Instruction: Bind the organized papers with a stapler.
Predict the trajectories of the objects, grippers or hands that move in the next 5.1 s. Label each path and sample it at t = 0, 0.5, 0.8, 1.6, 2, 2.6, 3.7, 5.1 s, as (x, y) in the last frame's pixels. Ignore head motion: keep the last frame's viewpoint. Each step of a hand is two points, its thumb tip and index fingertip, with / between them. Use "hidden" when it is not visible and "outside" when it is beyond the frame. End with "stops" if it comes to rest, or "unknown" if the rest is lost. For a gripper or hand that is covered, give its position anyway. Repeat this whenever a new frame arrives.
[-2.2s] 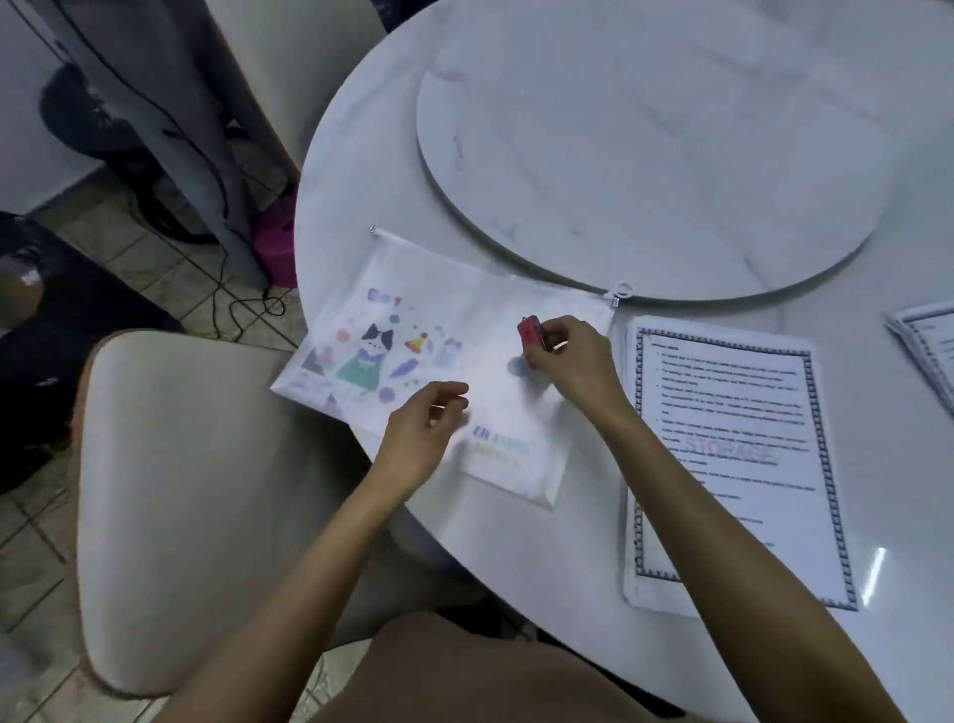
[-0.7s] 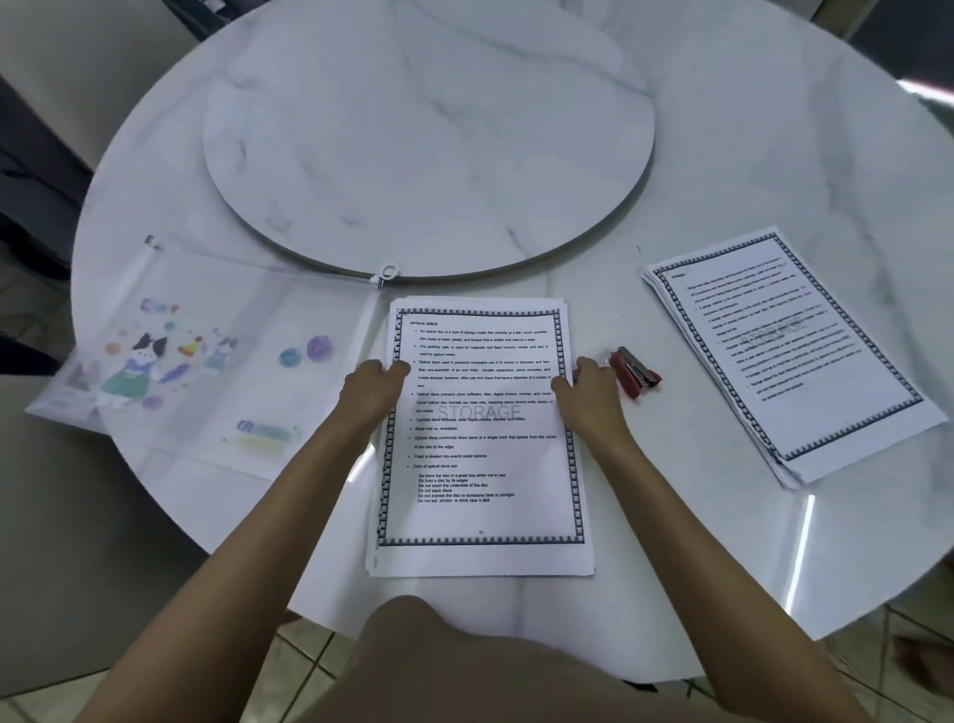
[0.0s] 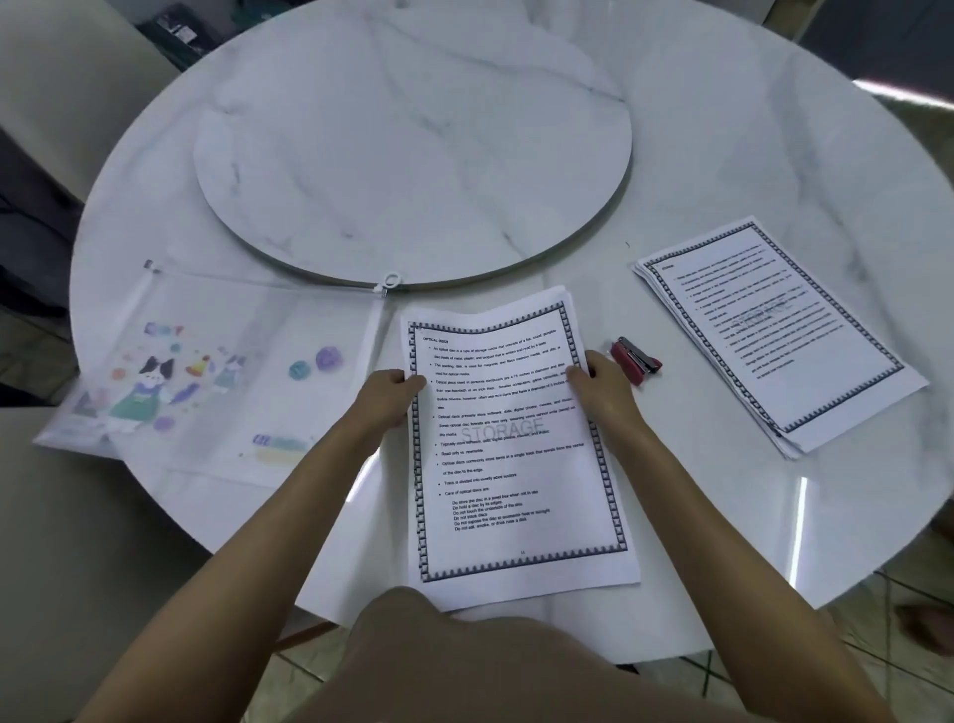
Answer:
small red stapler: (635, 361) (635, 361) (635, 361) (635, 361) (635, 361) (635, 361) (635, 361) (530, 282)
paper stack headed Optical Discs: (510, 444) (502, 315) (503, 297) (504, 297) (504, 305) (509, 418) (514, 477) (508, 475)
left hand: (419, 377)/(422, 385) (405, 239)/(410, 222) (405, 208)/(388, 195) (375, 170)/(371, 190) (380, 170)/(371, 202) (418, 278)/(420, 280) (422, 365)/(422, 370) (426, 358)/(428, 361)
right hand: (573, 367)/(559, 365) (613, 252)/(600, 261) (640, 236)/(642, 228) (691, 188)/(684, 229) (684, 196)/(678, 236) (614, 273)/(614, 307) (647, 343)/(660, 334) (530, 286)/(505, 274)

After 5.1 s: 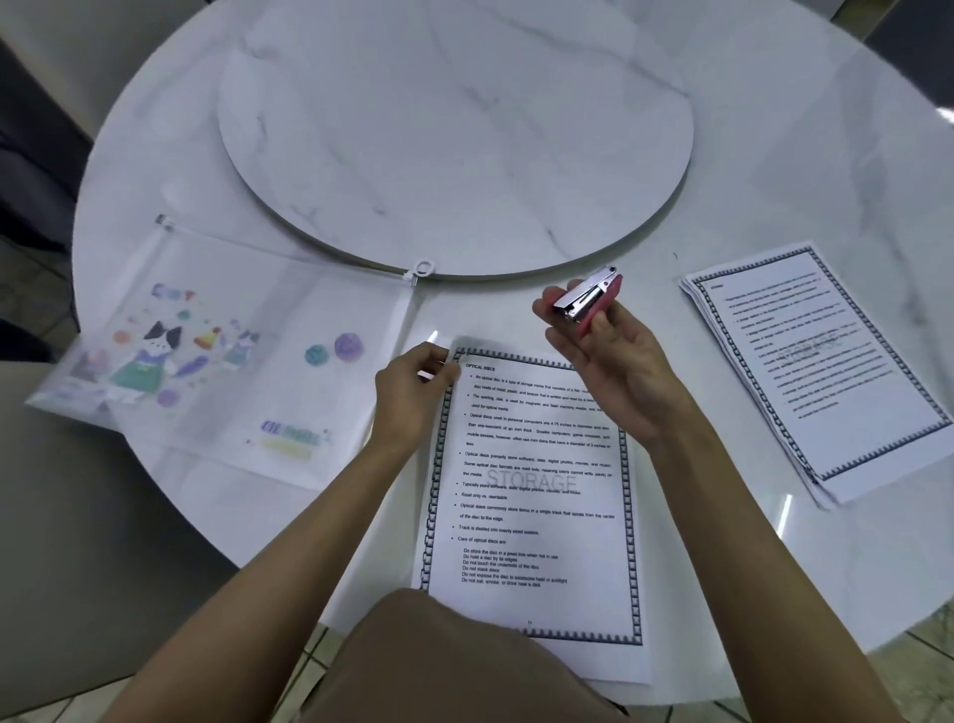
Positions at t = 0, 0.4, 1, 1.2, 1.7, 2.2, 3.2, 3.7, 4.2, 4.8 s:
small red stapler: (587, 298) (535, 314) (497, 322) (498, 322) (498, 315) (489, 327) (490, 341) stops
left hand: (456, 360)/(457, 364) (465, 362)/(468, 365) (473, 364)/(477, 370) (471, 364)/(479, 368) (472, 364)/(480, 366) (472, 366)/(478, 364) (473, 365)/(479, 366) (469, 369)/(467, 375) (466, 355)/(460, 337) (468, 394)/(471, 399)
right hand: (595, 308)/(563, 288) (525, 333)/(524, 307) (491, 344)/(488, 319) (491, 343)/(488, 318) (489, 335)/(485, 309) (486, 343)/(480, 322) (472, 375)/(471, 335) (464, 376)/(466, 340) (465, 371)/(463, 335) (473, 368)/(470, 338)

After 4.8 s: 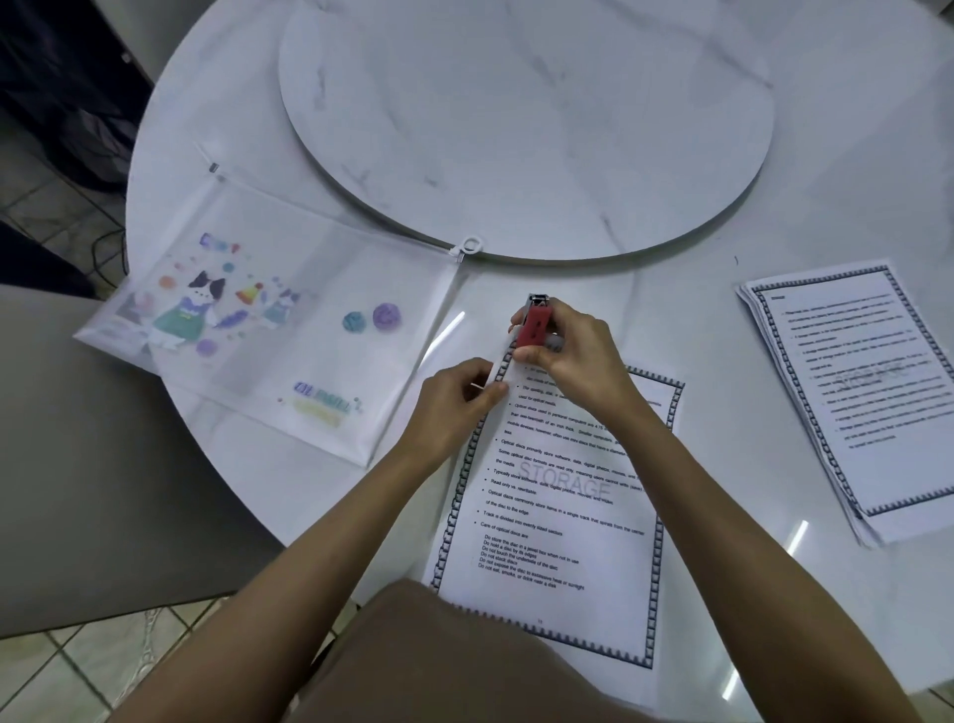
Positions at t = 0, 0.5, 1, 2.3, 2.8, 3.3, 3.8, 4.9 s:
small red stapler: (534, 322) (524, 321) (580, 317) (613, 403) stops
paper stack headed Storage: (871, 389) (871, 389) (871, 389) (871, 389) (871, 389) (871, 389) (885, 396) (868, 457)
left hand: (505, 379)/(507, 385) (495, 380)/(494, 397) (487, 392)/(491, 390) (546, 442)/(542, 395) (653, 428)/(653, 390) (820, 400)/(786, 374) (821, 381)/(838, 389) (765, 354)/(769, 368)
right hand: (513, 353)/(514, 322) (507, 349)/(507, 320) (552, 337)/(562, 303) (658, 428)/(675, 379) (800, 408)/(817, 369) (946, 388)/outside (939, 366)/outside outside

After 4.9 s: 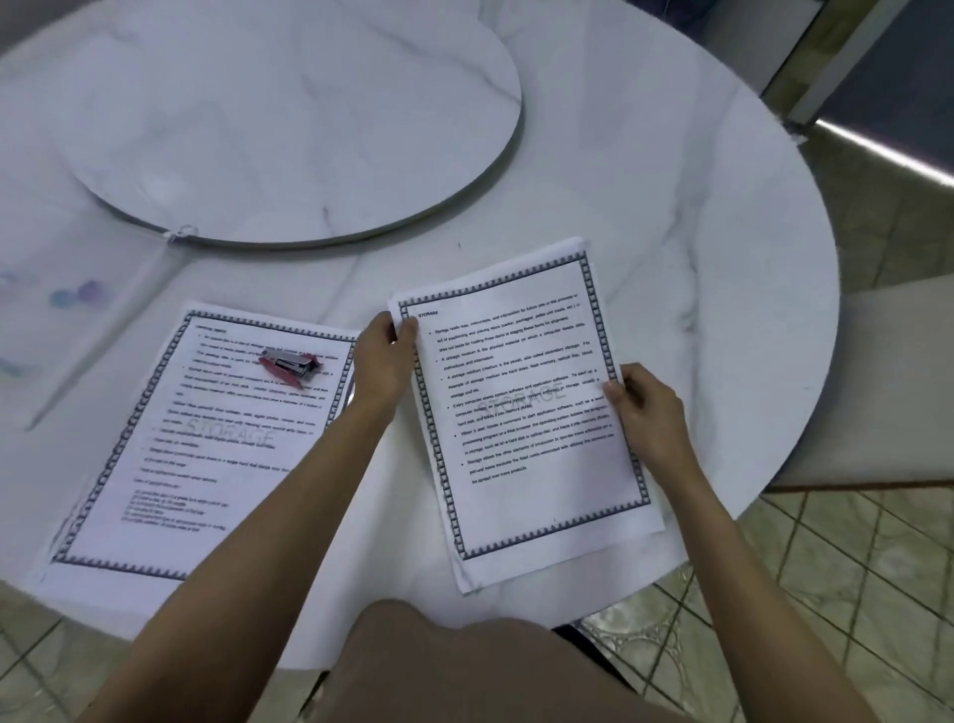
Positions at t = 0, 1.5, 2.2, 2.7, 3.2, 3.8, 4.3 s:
small red stapler: (289, 367) (280, 345) (402, 323) (399, 328) (406, 320) (407, 328) (408, 329)
paper stack headed Storage: (525, 413) (488, 485) (482, 472) stops
left hand: (409, 315)/(417, 328) (365, 386)/(363, 367) (389, 363)/(390, 365) (389, 359)/(395, 363) (387, 354)/(393, 357) (395, 351)/(402, 356) (396, 370)/(395, 380)
right hand: (606, 382)/(605, 392) (283, 355)/(294, 339) (406, 334)/(398, 311) (401, 355)/(394, 328) (403, 350)/(395, 324) (409, 362)/(399, 332) (400, 357)/(397, 332)

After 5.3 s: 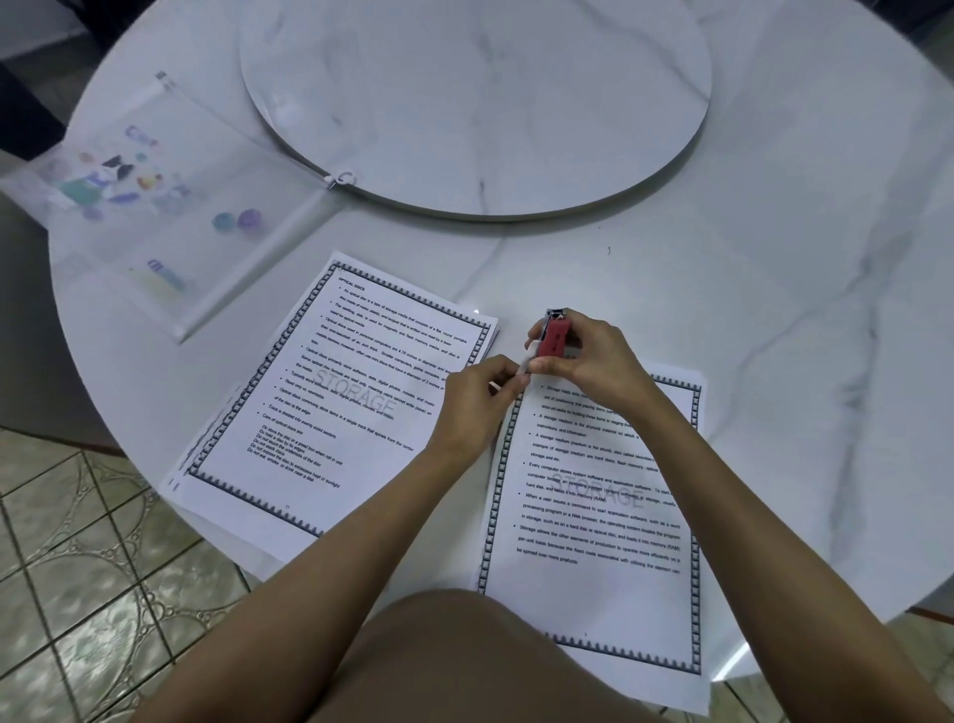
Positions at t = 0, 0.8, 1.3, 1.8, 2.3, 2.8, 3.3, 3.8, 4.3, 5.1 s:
small red stapler: (553, 335) (547, 337) (547, 331) (643, 324) (684, 359) (690, 367) stops
paper stack headed Storage: (596, 508) (594, 505) (592, 504) (594, 502) (560, 474) (456, 422) (379, 413) (354, 426) (369, 303) (427, 356)
left hand: (526, 373)/(525, 384) (520, 371)/(520, 380) (513, 400)/(496, 422) (517, 442)/(512, 460) (479, 409)/(485, 424) (362, 362)/(365, 383) (273, 339)/(289, 328) (288, 333)/(291, 338) (233, 221)/(251, 194) (294, 323)/(301, 305)
right hand: (525, 367)/(532, 341) (526, 366)/(532, 344) (515, 362)/(524, 333) (599, 336)/(622, 311) (667, 375)/(690, 351) (621, 370)/(630, 353) (462, 397)/(482, 392) (430, 397)/(453, 397) (448, 293)/(431, 304) (497, 360)/(502, 362)

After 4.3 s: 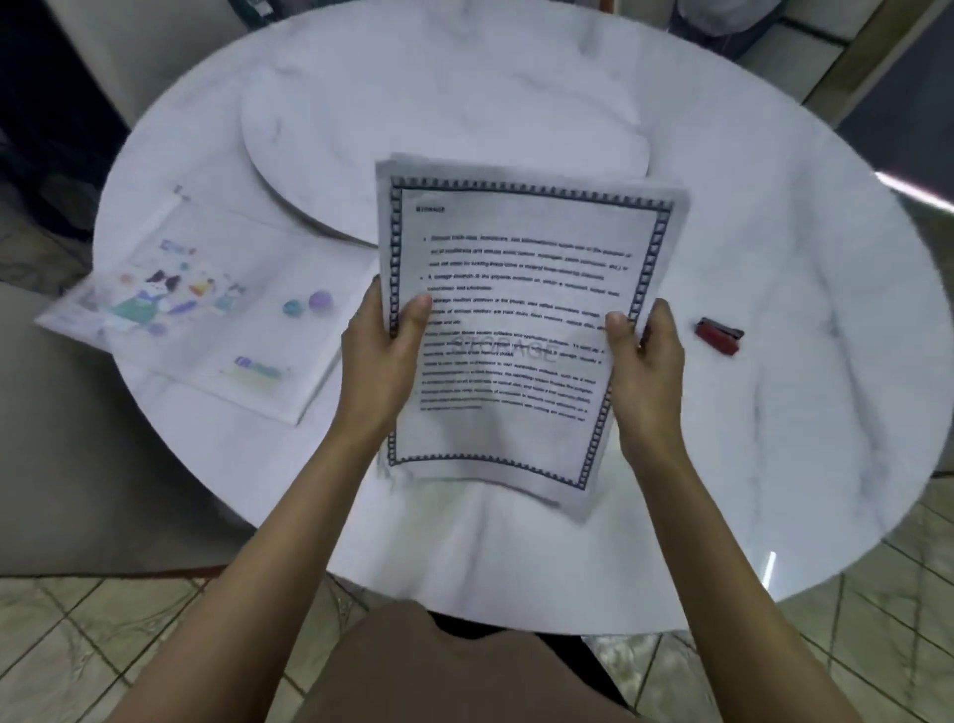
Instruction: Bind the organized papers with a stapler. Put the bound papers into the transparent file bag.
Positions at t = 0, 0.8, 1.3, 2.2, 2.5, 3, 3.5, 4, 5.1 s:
paper stack headed Storage: (514, 335) (536, 376) (552, 418) stops
transparent zip file bag with cat print: (224, 303) (224, 303) (224, 303) (267, 318) (270, 345) (252, 368) (231, 381) (202, 348) (341, 341)
left hand: (426, 288)/(419, 265) (445, 370)/(442, 354) (240, 383)/(222, 355) (232, 359)/(224, 314) (216, 380)/(217, 331) (151, 360)/(120, 341) (84, 380)/(76, 373) (33, 321)/(37, 314) (225, 305)/(230, 290)
right hand: (613, 305)/(611, 314) (611, 359)/(608, 362) (581, 355)/(583, 334) (362, 349)/(361, 340) (372, 412)/(367, 405) (359, 338)/(386, 315) (352, 349)/(362, 336) (336, 349)/(330, 343) (596, 411)/(635, 390)

